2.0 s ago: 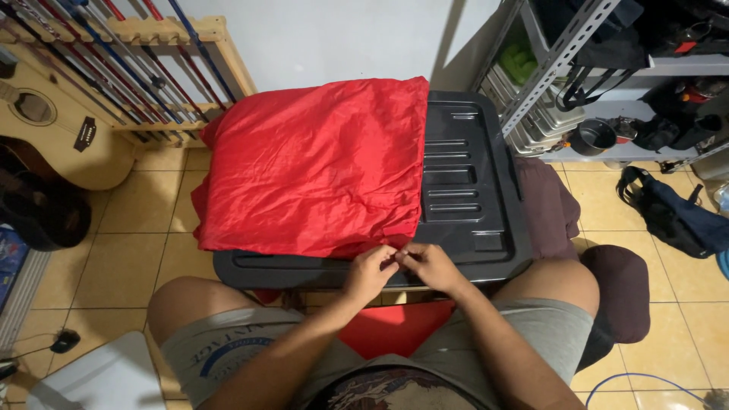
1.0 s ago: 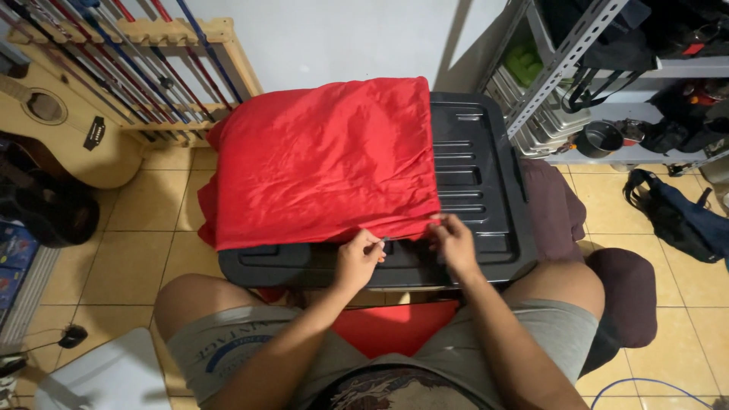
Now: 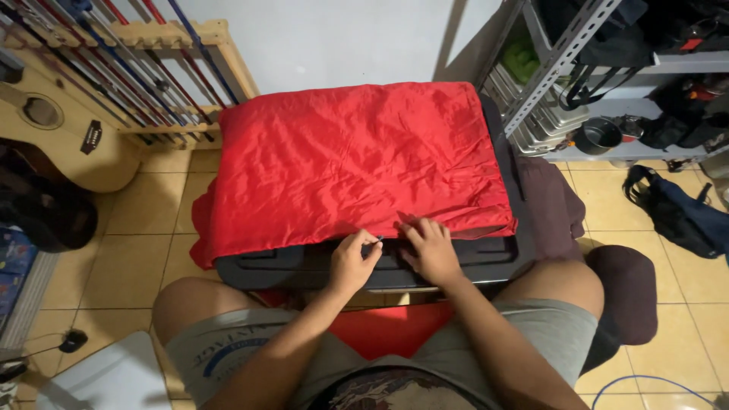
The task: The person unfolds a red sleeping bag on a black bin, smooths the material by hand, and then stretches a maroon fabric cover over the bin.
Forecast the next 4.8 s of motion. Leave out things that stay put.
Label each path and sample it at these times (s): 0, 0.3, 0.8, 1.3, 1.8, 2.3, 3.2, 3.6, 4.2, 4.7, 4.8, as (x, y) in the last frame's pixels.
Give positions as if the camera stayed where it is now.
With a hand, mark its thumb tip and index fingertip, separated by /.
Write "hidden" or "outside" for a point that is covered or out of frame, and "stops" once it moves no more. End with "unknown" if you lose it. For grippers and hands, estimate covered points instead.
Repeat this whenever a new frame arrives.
red sleeping bag with maroon lining: (355, 166) (358, 167) (357, 167) (355, 166) (374, 161) (374, 165) (373, 163) (370, 167) (375, 160) stops
left hand: (378, 245)/(374, 243) (343, 256)/(343, 226) (328, 244)/(321, 208) (307, 235)/(305, 204) (256, 229)/(260, 205) (324, 240)/(334, 231) (406, 246)/(394, 236) (397, 247)/(396, 244) (329, 233)/(326, 236) (260, 249)/(238, 223) (254, 238)/(240, 220)
right hand: (404, 255)/(401, 227) (417, 232)/(411, 219) (413, 242)/(417, 205) (439, 232)/(433, 203) (516, 222)/(512, 192) (424, 237)/(421, 231) (412, 242)/(413, 244) (405, 248)/(408, 238) (434, 227)/(435, 225) (470, 213)/(472, 211) (499, 202)/(500, 203)

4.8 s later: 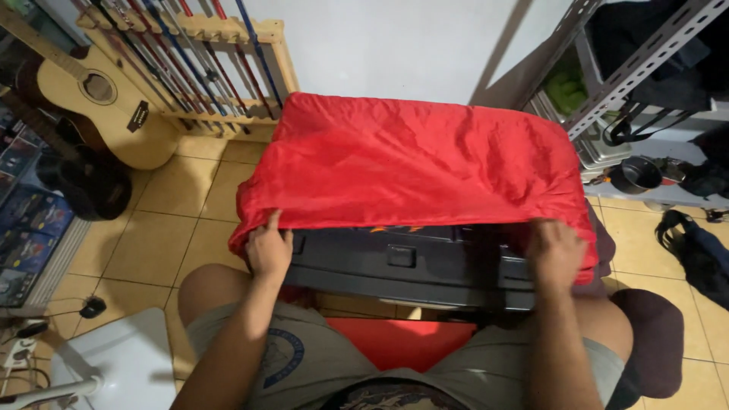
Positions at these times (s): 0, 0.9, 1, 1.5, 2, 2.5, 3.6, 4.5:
red sleeping bag with maroon lining: (417, 166) (415, 170) (411, 171) (411, 175) (413, 174) (416, 174) (406, 185) (403, 179)
left hand: (287, 231)/(277, 212) (306, 225)/(300, 201) (311, 224)/(308, 204) (315, 218)/(306, 201) (400, 262)/(403, 248) (418, 247)/(411, 245) (333, 239)/(327, 241) (364, 244)/(361, 247)
right hand: (537, 227)/(537, 228) (451, 249)/(445, 234) (455, 246)/(450, 241) (453, 248)/(460, 235) (435, 266)/(439, 248) (450, 253)/(448, 247) (343, 259)/(338, 220) (428, 242)/(423, 229)

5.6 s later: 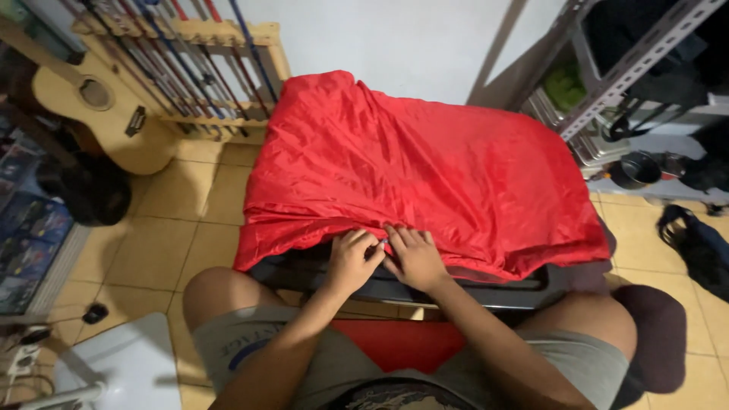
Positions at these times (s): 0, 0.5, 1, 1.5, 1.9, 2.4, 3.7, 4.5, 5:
left hand: (383, 247)/(376, 250) (376, 243)/(372, 245) (363, 238)/(360, 241) (372, 237)/(368, 242) (368, 244)/(364, 248) (352, 230)/(352, 234) (353, 229)/(349, 238) (377, 243)/(376, 246) (352, 231)/(351, 232)
right hand: (384, 259)/(386, 226) (425, 236)/(419, 225) (529, 235)/(528, 221) (523, 252)/(525, 223) (382, 249)/(378, 225) (478, 235)/(473, 219) (442, 237)/(438, 226) (395, 247)/(401, 244) (475, 229)/(482, 225)

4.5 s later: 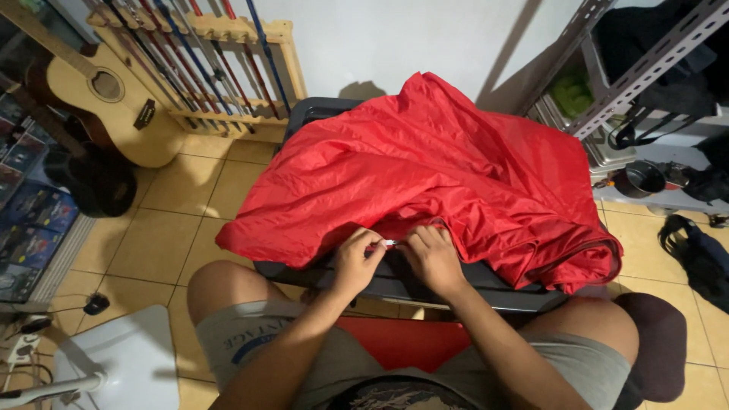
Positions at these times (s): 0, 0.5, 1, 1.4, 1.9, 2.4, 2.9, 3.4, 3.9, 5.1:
red sleeping bag with maroon lining: (426, 180) (431, 179) (430, 179) (429, 182) (444, 179) (443, 184) (447, 180) (458, 176) (449, 186) (430, 197)
left hand: (383, 242)/(382, 245) (359, 229)/(358, 230) (370, 236)/(368, 240) (368, 238)/(364, 243) (356, 230)/(353, 234) (361, 228)/(359, 233) (356, 231)/(351, 237) (336, 221)/(336, 226) (276, 189)/(282, 189) (266, 199)/(268, 189)
right hand: (400, 246)/(407, 244) (481, 231)/(487, 227) (449, 242)/(446, 218) (394, 239)/(396, 231) (485, 220)/(485, 210) (408, 250)/(409, 222) (409, 207)/(411, 201) (448, 204)/(455, 198) (382, 279)/(384, 265) (469, 242)/(476, 215)

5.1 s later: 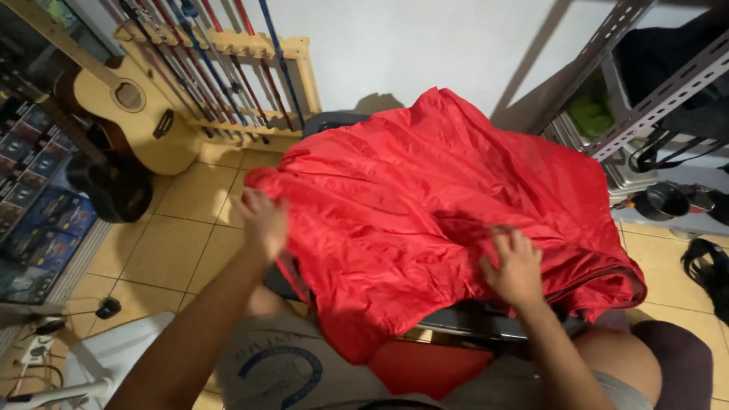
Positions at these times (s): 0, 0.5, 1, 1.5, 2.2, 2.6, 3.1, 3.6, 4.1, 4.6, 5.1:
red sleeping bag with maroon lining: (444, 214) (445, 213) (445, 210) (444, 201) (442, 171) (428, 184) (445, 189) (418, 140) (442, 186) (430, 191) (430, 193)
left hand: (279, 212)/(282, 202) (347, 291)/(366, 275) (359, 291)/(357, 274) (341, 259)/(335, 212) (291, 190)/(296, 170) (232, 220)/(243, 204) (282, 226)/(280, 222) (204, 150)/(225, 136) (312, 253)/(307, 205) (400, 253)/(392, 215) (337, 254)/(347, 234)
right hand: (484, 261)/(492, 233) (502, 281)/(507, 254) (502, 311)/(504, 273) (489, 298)/(497, 256) (449, 227)/(459, 203) (505, 260)/(506, 231) (502, 286)/(484, 260) (509, 200)/(509, 170) (465, 244)/(468, 233) (434, 257)/(436, 241) (477, 251)/(475, 243)

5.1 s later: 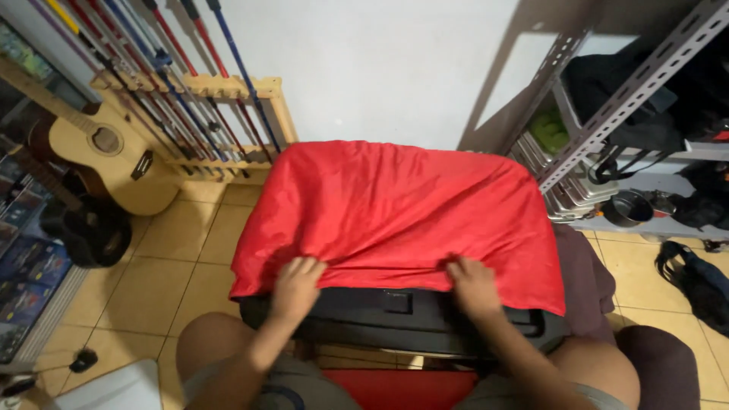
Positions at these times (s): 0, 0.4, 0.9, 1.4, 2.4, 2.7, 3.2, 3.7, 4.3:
red sleeping bag with maroon lining: (401, 221) (401, 205) (399, 224) (407, 216) (386, 216) (391, 219) (399, 224) (395, 223) (384, 227)
left hand: (314, 287)/(323, 266) (224, 215)/(217, 222) (252, 279)/(253, 238) (284, 260)/(290, 252) (340, 273)/(338, 264) (337, 280)/(335, 263) (270, 283)/(277, 270) (336, 301)/(340, 275) (369, 249)/(364, 251)
right hand: (450, 274)/(447, 267) (547, 274)/(538, 254) (482, 302)/(471, 287) (451, 295)/(443, 276) (504, 305)/(499, 291) (519, 276)/(519, 275) (546, 288)/(558, 287) (498, 262)/(495, 256) (452, 280)/(468, 250)

